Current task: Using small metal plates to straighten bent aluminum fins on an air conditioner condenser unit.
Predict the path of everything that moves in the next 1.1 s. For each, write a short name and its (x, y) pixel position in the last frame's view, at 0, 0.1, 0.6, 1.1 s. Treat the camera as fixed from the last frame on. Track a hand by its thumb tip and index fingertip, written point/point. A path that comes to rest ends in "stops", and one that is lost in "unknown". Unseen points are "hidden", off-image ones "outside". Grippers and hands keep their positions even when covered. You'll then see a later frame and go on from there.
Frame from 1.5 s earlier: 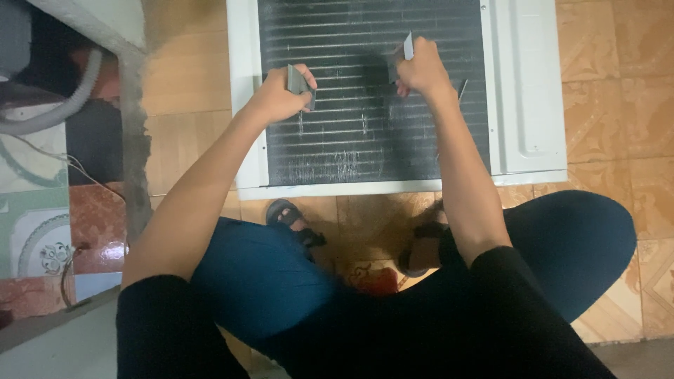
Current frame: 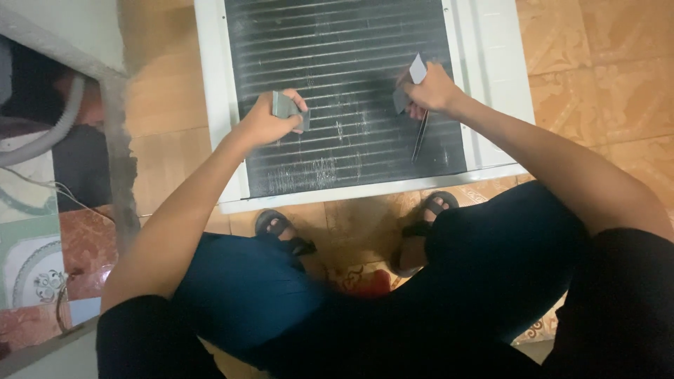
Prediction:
small gray metal plate: (412, 80) (411, 84) (407, 104) (410, 117)
right hand: (408, 86)/(397, 88) (409, 90)/(397, 91) (400, 111)/(404, 131) (397, 128)/(402, 143)

